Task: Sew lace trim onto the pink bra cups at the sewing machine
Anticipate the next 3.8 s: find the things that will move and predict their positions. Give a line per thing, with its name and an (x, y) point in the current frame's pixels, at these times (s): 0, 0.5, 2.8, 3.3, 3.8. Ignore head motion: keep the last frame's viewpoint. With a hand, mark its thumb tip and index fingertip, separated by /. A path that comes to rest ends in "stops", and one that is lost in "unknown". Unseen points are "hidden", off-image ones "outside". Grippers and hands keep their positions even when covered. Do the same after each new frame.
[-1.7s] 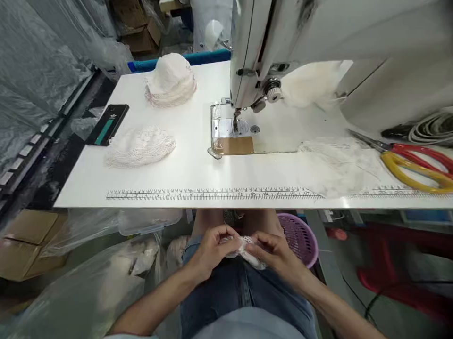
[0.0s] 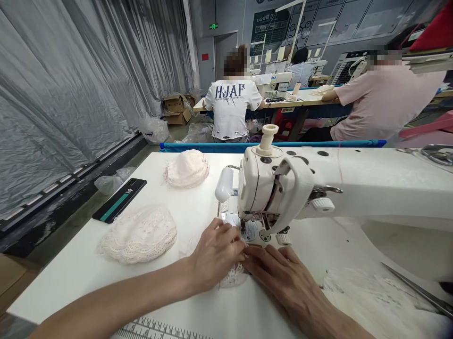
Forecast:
pink lace bra cup: (230, 271) (216, 237) (235, 226) outside outside
left hand: (238, 242)/(239, 247) (236, 238)/(235, 233) (236, 212)/(234, 215) (246, 329)/(232, 319) unknown
right hand: (261, 268)/(240, 260) (257, 262)/(240, 250) (258, 264)/(246, 258) outside/(240, 291) unknown

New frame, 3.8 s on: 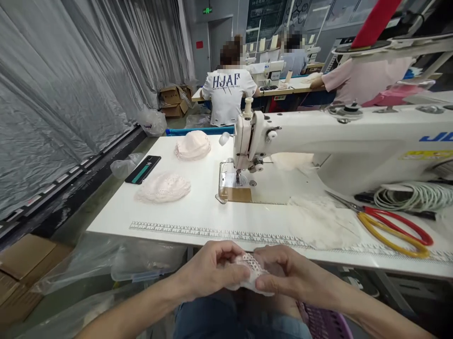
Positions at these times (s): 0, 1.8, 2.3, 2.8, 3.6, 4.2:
pink lace bra cup: (249, 273) hidden hidden (241, 277) (229, 299) (229, 308)

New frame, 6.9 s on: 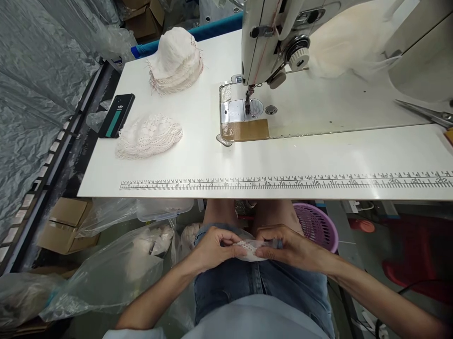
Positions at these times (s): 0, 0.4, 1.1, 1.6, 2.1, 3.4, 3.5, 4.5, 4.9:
pink lace bra cup: (248, 248) (245, 241) (246, 235) (251, 244) (250, 252) (252, 250) (252, 251) (245, 249) (244, 250)
left hand: (249, 251)/(246, 250) (244, 242)/(241, 244) (238, 236)/(240, 211) (243, 243)/(248, 242) (243, 246)/(246, 250) (246, 258)/(249, 252) (247, 259)/(251, 254) (244, 267)/(248, 256) (242, 257)/(242, 254)
right hand: (256, 254)/(261, 258) (257, 243)/(255, 239) (256, 236)/(253, 241) (261, 242)/(261, 246) (257, 250)/(256, 251) (260, 247)/(260, 248) (260, 247)/(261, 248) (256, 251)/(255, 243) (254, 251)/(253, 248)

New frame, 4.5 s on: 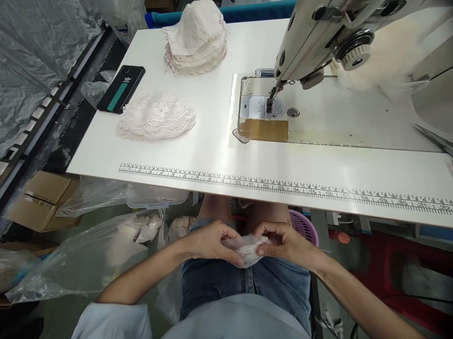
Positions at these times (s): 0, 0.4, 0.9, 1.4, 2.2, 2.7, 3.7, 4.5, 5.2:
pink lace bra cup: (246, 250) (245, 250) (244, 249) (248, 252) (255, 258) (259, 256) (288, 263) (263, 255) (258, 254)
red and yellow scissors: (439, 141) (439, 141) (439, 141) (439, 141) (439, 141) (439, 141) hidden hidden (315, 275)
left hand: (245, 267)/(247, 257) (243, 257)/(241, 254) (239, 256)/(235, 256) (252, 257)/(235, 258) (266, 258)/(256, 254) (271, 253)/(256, 251) (295, 263)/(280, 254) (270, 254)/(269, 249) (268, 254)/(264, 250)
right hand: (257, 252)/(256, 245) (256, 252)/(254, 249) (253, 254)/(253, 255) (253, 255)/(254, 257) (264, 252)/(264, 258) (266, 253)/(268, 258) unknown

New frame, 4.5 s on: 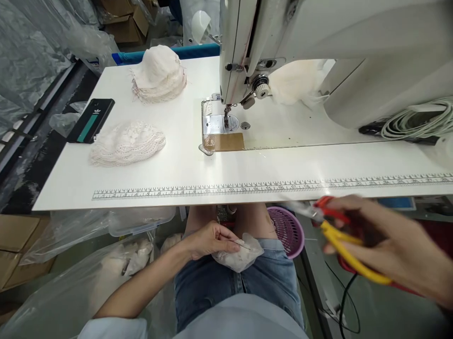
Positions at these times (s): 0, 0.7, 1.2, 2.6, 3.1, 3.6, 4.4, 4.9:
pink lace bra cup: (239, 253) (236, 254) (234, 252) (237, 252) (234, 250) (227, 246) (140, 143) (161, 72)
red and yellow scissors: hidden (286, 261) (285, 258) (283, 262) (309, 213) (338, 157) stops
left hand: (243, 251)/(245, 246) (240, 251)/(241, 249) (237, 247)/(239, 246) (239, 248)/(241, 245) (238, 244)/(240, 239) (226, 248)/(232, 240) (68, 154)/(107, 143) (137, 68)/(120, 47)

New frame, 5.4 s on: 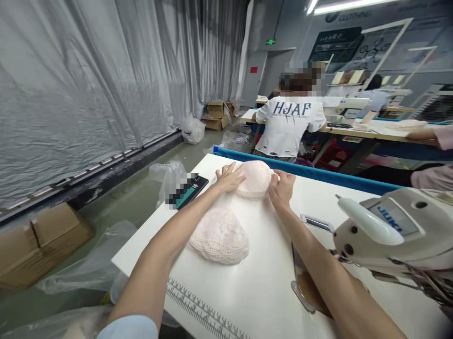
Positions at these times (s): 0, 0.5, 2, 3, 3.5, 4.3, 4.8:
pink lace piece: hidden (222, 242) (275, 280) (325, 335) (322, 315) (317, 311) (317, 311)
left hand: (244, 177)/(244, 165) (230, 242)/(233, 245) (318, 316)/(301, 327) outside outside unknown
right hand: (269, 171)/(269, 168) (247, 237)/(242, 236) unknown

